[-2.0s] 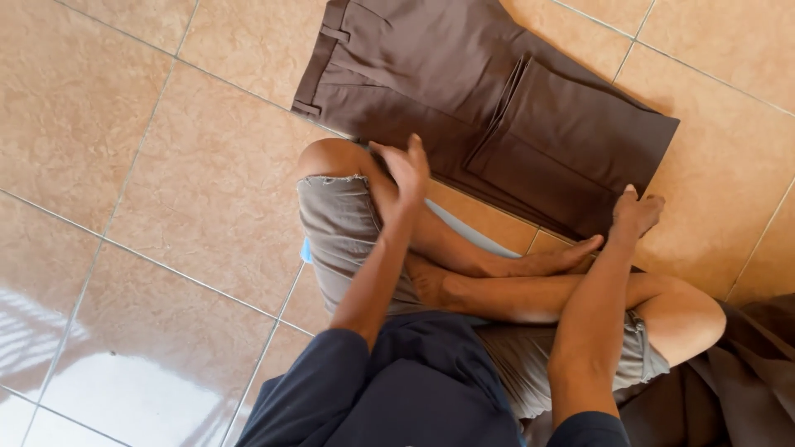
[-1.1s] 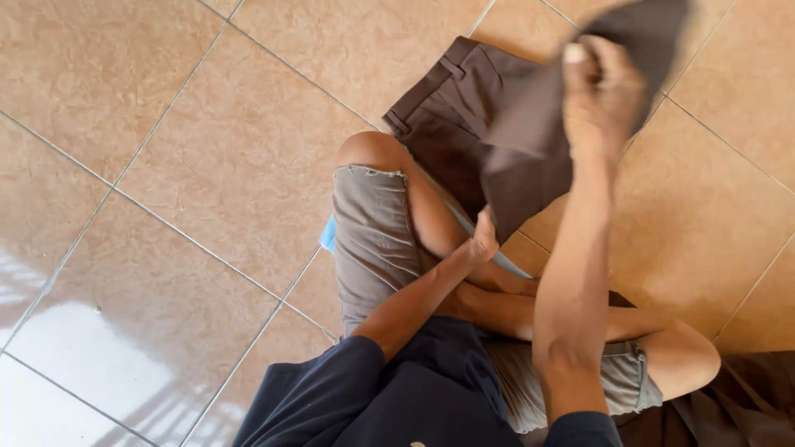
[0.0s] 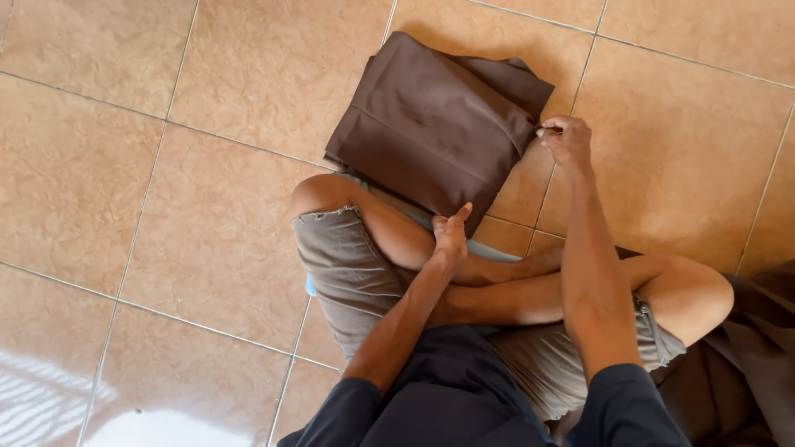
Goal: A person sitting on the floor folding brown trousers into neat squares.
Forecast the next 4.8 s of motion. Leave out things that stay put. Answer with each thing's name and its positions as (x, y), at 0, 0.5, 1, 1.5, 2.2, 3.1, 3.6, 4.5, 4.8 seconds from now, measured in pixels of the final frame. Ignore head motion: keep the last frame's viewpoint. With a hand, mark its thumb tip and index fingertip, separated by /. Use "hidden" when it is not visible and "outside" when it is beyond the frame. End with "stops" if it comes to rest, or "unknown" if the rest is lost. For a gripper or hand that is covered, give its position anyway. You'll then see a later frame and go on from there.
brown trousers: (441, 128) (439, 123) (450, 130) (465, 134) (417, 45) (465, 120) (467, 116) (480, 129) (506, 119)
left hand: (467, 203)/(451, 215) (466, 204)/(456, 219) (463, 214)/(453, 219) (391, 139)/(363, 128) (506, 38)/(533, 16) (451, 192)/(446, 174) (483, 225)/(481, 218) (417, 169)/(396, 169) (445, 196)/(442, 197)
right hand: (541, 131)/(544, 121) (548, 97)/(560, 107) (512, 155)/(534, 160) (509, 162)/(533, 162) (567, 159)/(554, 155) (574, 159)/(573, 160) (580, 130)/(544, 132) (480, 197)/(484, 211) (555, 188)/(574, 194)

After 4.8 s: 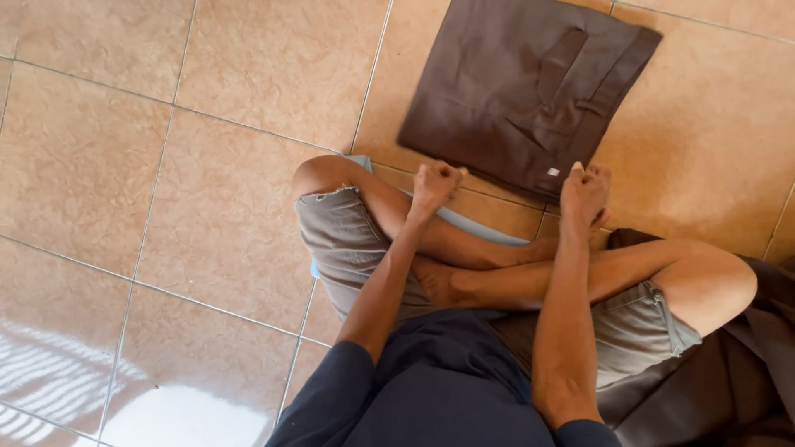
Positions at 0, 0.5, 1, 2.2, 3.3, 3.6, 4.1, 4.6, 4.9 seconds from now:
brown trousers: (522, 93) (510, 96) (513, 112) (503, 112) (501, 110) (497, 100) (488, 101) (492, 92) (492, 92)
left hand: (456, 174)/(453, 176) (441, 167)/(432, 155) (420, 149)/(405, 143) (396, 135)/(396, 136) (413, 144)/(388, 143) (414, 123)/(401, 131) (414, 111)/(385, 88) (454, 151)/(416, 98) (451, 143)/(413, 95)
right hand: (572, 164)/(593, 171) (599, 137)/(612, 128) (550, 196)/(582, 186) (506, 237)/(516, 222) (543, 174)/(565, 165) (543, 127)/(566, 109) (554, 150)/(580, 147) (509, 129)/(536, 97) (510, 134)/(536, 108)

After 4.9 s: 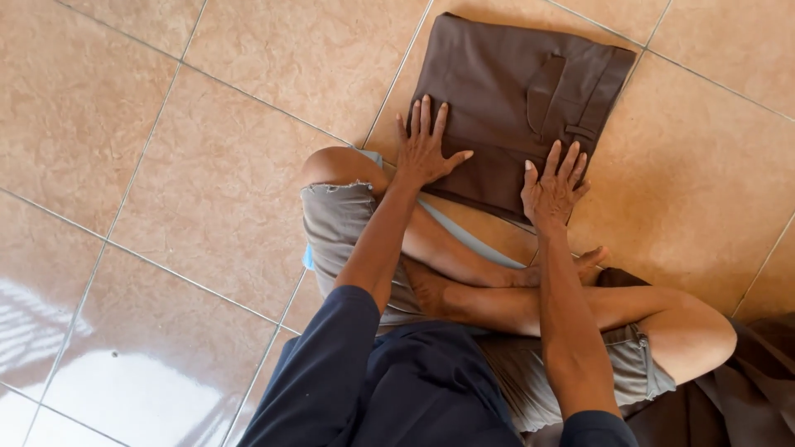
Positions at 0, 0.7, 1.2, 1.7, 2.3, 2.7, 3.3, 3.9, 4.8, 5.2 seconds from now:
brown trousers: (515, 114) (515, 114) (515, 114) (515, 114) (515, 114) (515, 114) (519, 130) (524, 126) (529, 132) (521, 134)
left hand: (470, 159)/(442, 105) (471, 164)/(454, 106) (470, 164)/(455, 107) (478, 77)/(466, 39) (462, 81)/(448, 46) (427, 121)/(408, 113) (437, 131)/(420, 117) (423, 140)/(410, 132) (445, 136)/(443, 127) (440, 118)/(422, 116)
right hand: (529, 161)/(559, 140) (529, 167)/(563, 150) (529, 170)/(562, 153) (523, 172)/(558, 153) (529, 166)/(566, 149) (559, 174)/(598, 178) (571, 175)/(589, 179) (569, 199)/(580, 202) (571, 186)/(587, 186) (576, 176)/(588, 183)

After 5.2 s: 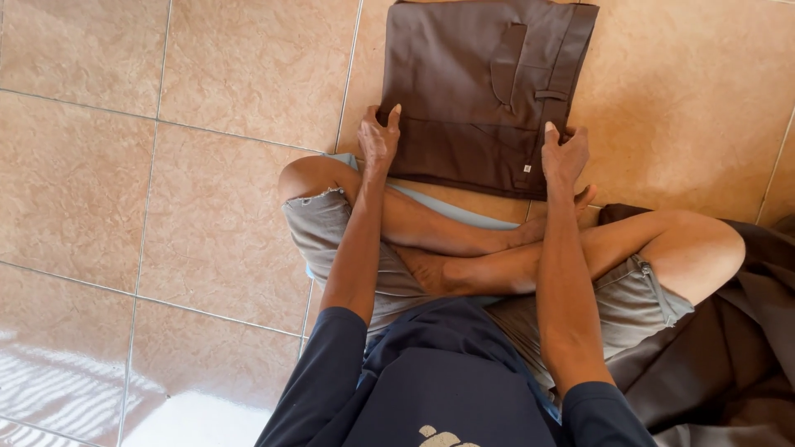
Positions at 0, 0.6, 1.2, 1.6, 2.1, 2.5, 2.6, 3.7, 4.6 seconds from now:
brown trousers: (482, 99) (484, 96) (480, 99) (480, 95) (480, 95) (480, 95) (480, 95) (476, 94) (176, 211)
left hand: (397, 106)/(381, 108) (386, 102)/(382, 111) (399, 107)/(369, 95) (425, 120)/(401, 89) (413, 114)/(385, 90) (403, 111)/(373, 96) (408, 112)/(391, 91) (392, 109)/(377, 98) (63, 405)/(76, 411)
right hand: (550, 126)/(566, 130) (556, 123)/(569, 130) (542, 121)/(583, 105) (501, 123)/(531, 100) (531, 124)/(564, 99) (533, 126)/(576, 110) (525, 127)/(553, 109) (545, 108)/(551, 104) (136, 210)/(120, 197)

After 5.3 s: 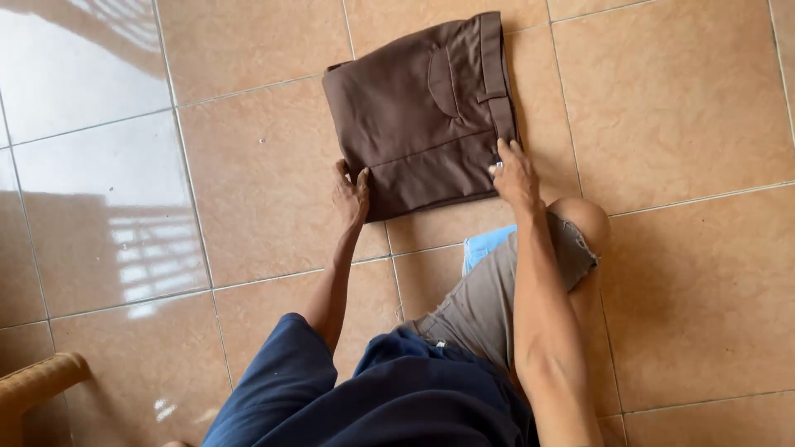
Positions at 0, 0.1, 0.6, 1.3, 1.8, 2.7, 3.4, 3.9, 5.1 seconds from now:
brown trousers: (425, 118) (429, 111) (494, 121) stops
brown trousers: hidden hidden hidden outside outside outside outside (689, 352) (728, 359)
left hand: (366, 167)/(349, 161) (368, 165)/(350, 158) (516, 128)/(496, 98) outside outside outside outside (657, 292)/(653, 280) outside
right hand: (499, 163)/(503, 130) (494, 170)/(504, 137) (700, 201)/(757, 185) outside outside outside outside (652, 433)/outside (721, 408)/(762, 404)

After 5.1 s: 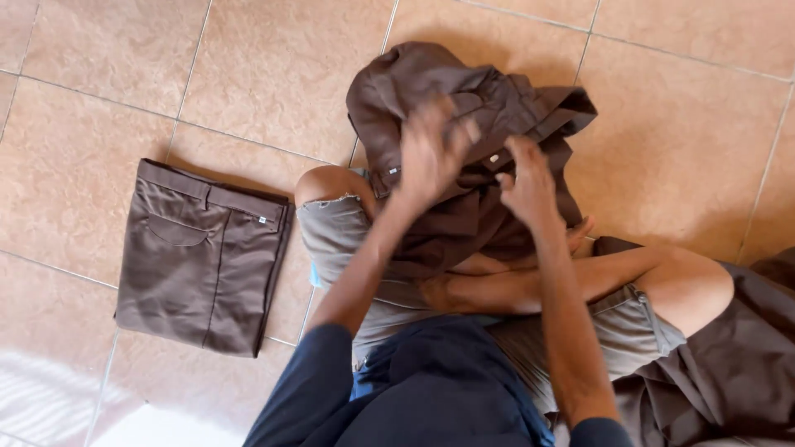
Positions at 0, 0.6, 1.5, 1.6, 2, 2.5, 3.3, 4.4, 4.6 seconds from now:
brown trousers: (466, 149) (491, 135) (528, 140) (531, 139) (547, 130) (521, 134) (526, 125) (523, 130) (512, 135)
left hand: (471, 130)/(450, 106) (432, 149)/(429, 133) (441, 203)/(450, 174) (442, 203)/(449, 181) (520, 151)/(522, 101) (455, 83)/(456, 81) (525, 46)/(517, 35) (568, 132)/(575, 114) (563, 151)/(563, 132)
right hand: (498, 178)/(501, 146) (570, 169)/(585, 175) (611, 141)/(612, 141) (591, 143)/(599, 128) (577, 166)/(569, 154) (553, 173)/(578, 157) (601, 149)/(611, 133) (579, 157)/(577, 170) (572, 183)/(569, 151)

